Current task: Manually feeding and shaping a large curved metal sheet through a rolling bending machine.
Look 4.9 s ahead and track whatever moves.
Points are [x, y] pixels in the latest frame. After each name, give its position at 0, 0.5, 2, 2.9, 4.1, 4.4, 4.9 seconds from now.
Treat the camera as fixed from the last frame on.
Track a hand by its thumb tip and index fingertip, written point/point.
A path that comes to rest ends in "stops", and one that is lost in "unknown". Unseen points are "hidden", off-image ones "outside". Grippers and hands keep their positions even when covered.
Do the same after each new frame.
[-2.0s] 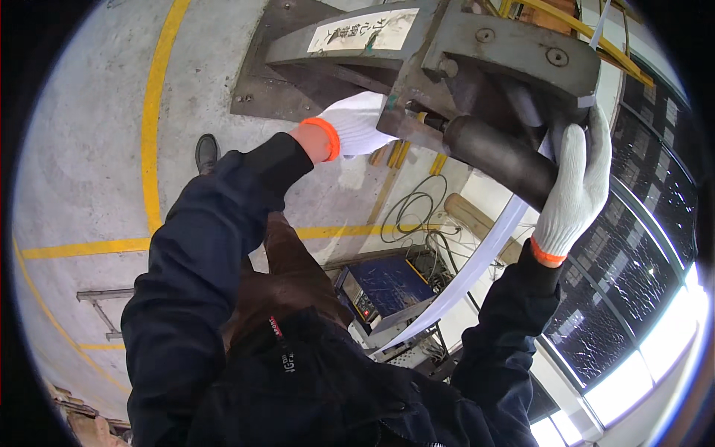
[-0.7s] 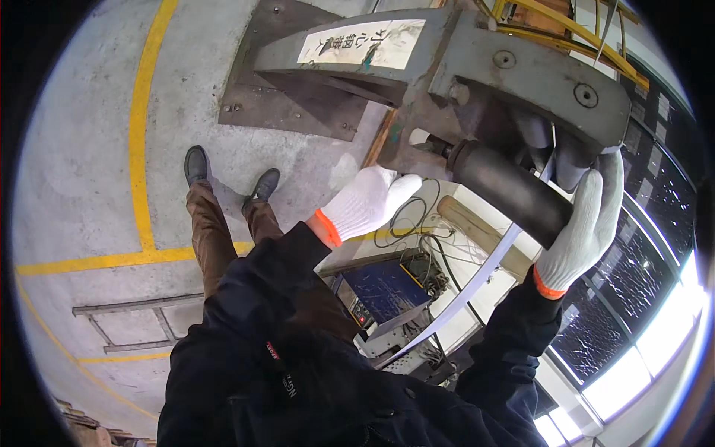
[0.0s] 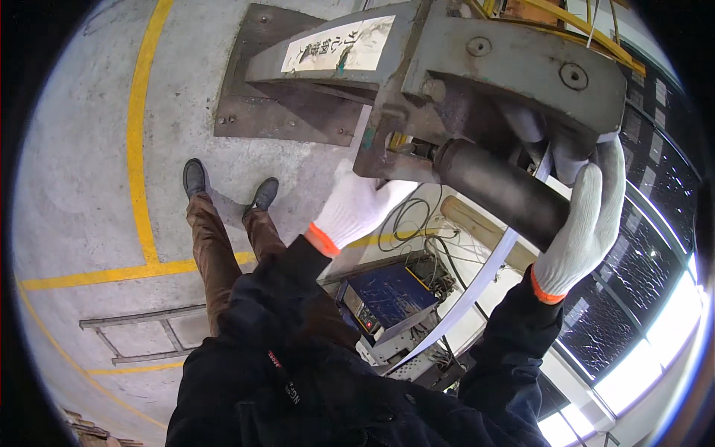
silver adjustable wrench: [381, 174] [379, 169] [402, 155] [416, 155] [380, 169] [363, 162] [366, 155]
left hand: [404, 183]/[405, 176] [404, 172]/[395, 180] [411, 173]/[400, 170] [417, 178]/[420, 168] [380, 182]/[382, 174] [370, 164]/[358, 179] [362, 171]/[353, 157]
right hand: [594, 162]/[614, 135] [602, 159]/[616, 124] [625, 164]/[631, 123] [606, 169]/[624, 126] [599, 181]/[613, 144] [605, 172]/[619, 144] [603, 172]/[621, 145]

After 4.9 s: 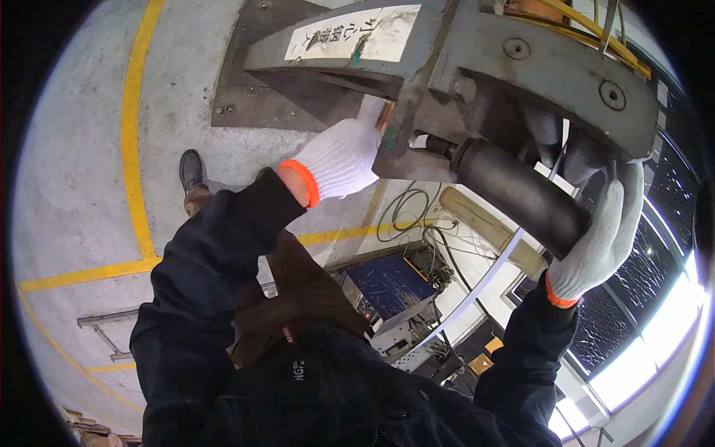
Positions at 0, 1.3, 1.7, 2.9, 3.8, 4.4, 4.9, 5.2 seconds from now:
silver adjustable wrench: [374, 150] [396, 205] hidden hidden [371, 218] [363, 210] [365, 199] [358, 240]
left hand: [369, 166]/[360, 151] [414, 218]/[406, 241] [447, 205]/[448, 205] [405, 174]/[397, 180] [413, 181]/[418, 170] [397, 161]/[394, 155] [406, 164]/[394, 174] [391, 200]/[391, 206]
right hand: [620, 183]/[636, 155] [624, 197]/[635, 166] [607, 192]/[631, 145] [621, 182]/[634, 149] [605, 184]/[623, 144] [605, 167]/[627, 142] [600, 317]/[617, 288] [411, 236]/[406, 219]

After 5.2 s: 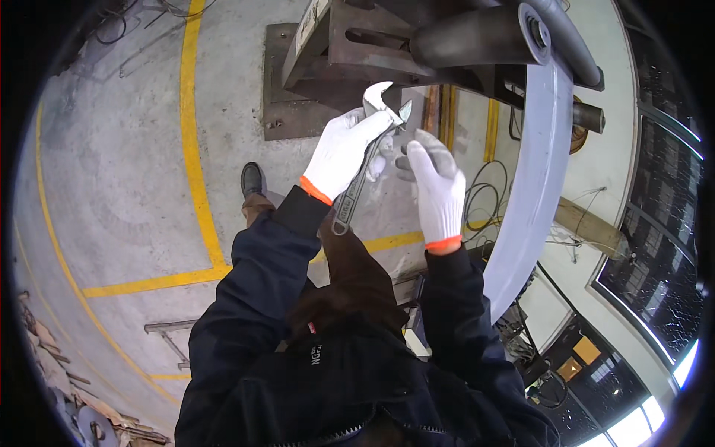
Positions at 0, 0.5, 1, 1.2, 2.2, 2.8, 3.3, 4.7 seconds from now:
silver adjustable wrench: [365, 159] [360, 136] [379, 130] [387, 102] [402, 99] [401, 130] [396, 129] [321, 87]
left hand: [383, 112]/[389, 123] [377, 87]/[383, 98] [396, 90]/[392, 106] [399, 93]/[400, 92] [413, 87]/[413, 92] [417, 144]/[418, 167] [419, 143]/[423, 162] [337, 92]/[314, 110]
right hand: [417, 146]/[414, 137] [402, 98]/[395, 94] [417, 93]/[411, 95] [424, 93]/[416, 99] [431, 88]/[425, 90] [407, 165]/[397, 174] [405, 159]/[405, 154] [393, 101]/[389, 95]

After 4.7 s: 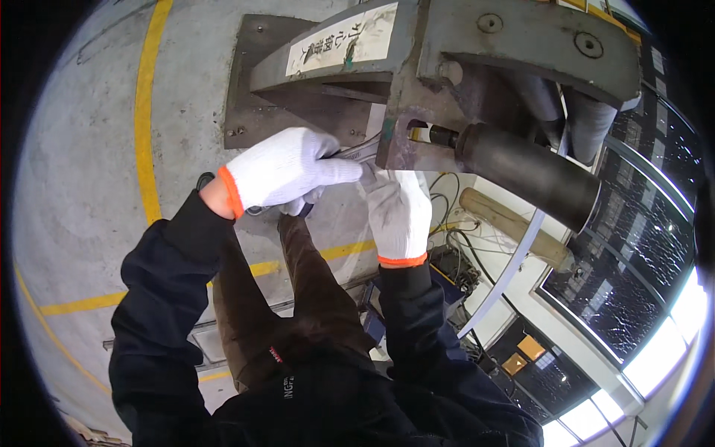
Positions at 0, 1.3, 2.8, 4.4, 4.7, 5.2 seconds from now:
silver adjustable wrench: [338, 156] [341, 153] [313, 163] [292, 130] [304, 141] [312, 124]
left hand: [360, 172]/[325, 182] [384, 131]/[382, 131] [383, 133]/[393, 127] [322, 161]/[302, 138] [332, 161]/[283, 166] [343, 152]/[296, 138]
right hand: [405, 171]/[401, 162] [411, 147]/[412, 156] [409, 154]/[408, 152] [357, 114]/[325, 96] [362, 108]/[333, 134] [361, 83]/[342, 113]

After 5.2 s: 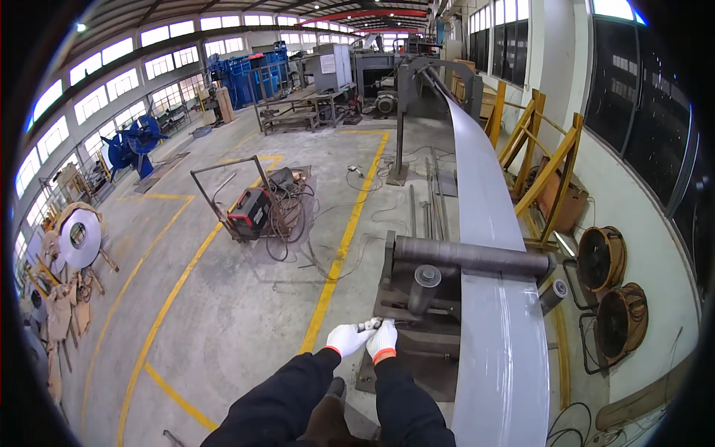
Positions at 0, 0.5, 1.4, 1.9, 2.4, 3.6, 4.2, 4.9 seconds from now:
silver adjustable wrench: [366, 326] [363, 339] [288, 295] [287, 215] [314, 138] [322, 86] [337, 103] [336, 95]
left hand: [374, 332]/[362, 334] [367, 347]/[356, 351] [283, 304]/[277, 315] [288, 219]/[281, 224] [315, 143]/[312, 147] [308, 95]/[307, 98] [305, 81]/[305, 82] [310, 62]/[309, 62]
right hand: [390, 313]/[380, 324] [384, 328]/[373, 332] [283, 292]/[285, 304] [286, 213]/[283, 218] [309, 135]/[307, 139] [320, 85]/[319, 87] [335, 103]/[335, 105] [334, 95]/[335, 97]

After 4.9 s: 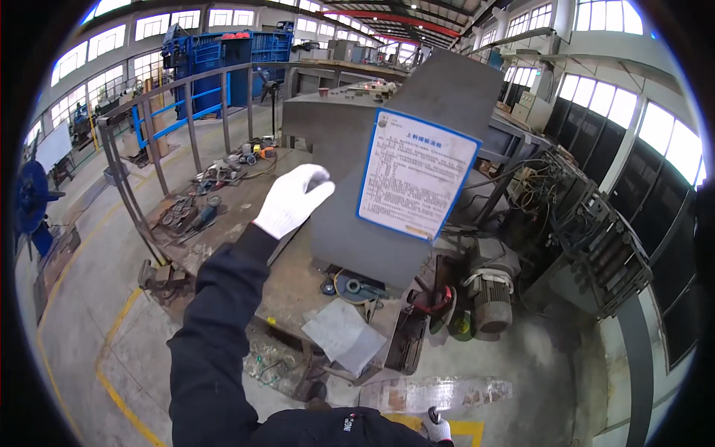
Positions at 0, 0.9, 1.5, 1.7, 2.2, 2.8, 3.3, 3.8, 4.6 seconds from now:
silver adjustable wrench: [433, 417] hidden hidden hidden hidden [441, 402] outside [385, 435] hidden
left hand: [330, 187]/[324, 177] [380, 100]/[376, 100] [380, 103]/[376, 102] [380, 104]/[376, 102] [379, 103]/[375, 102] [417, 311]/[421, 300] outside [377, 434]/[366, 434] [354, 396]/[359, 390]
right hand: [425, 417]/[424, 421] [421, 415]/[420, 420] [418, 412]/[419, 417] [417, 414]/[418, 419] [417, 420]/[417, 425] [443, 392]/[443, 390] outside outside outside

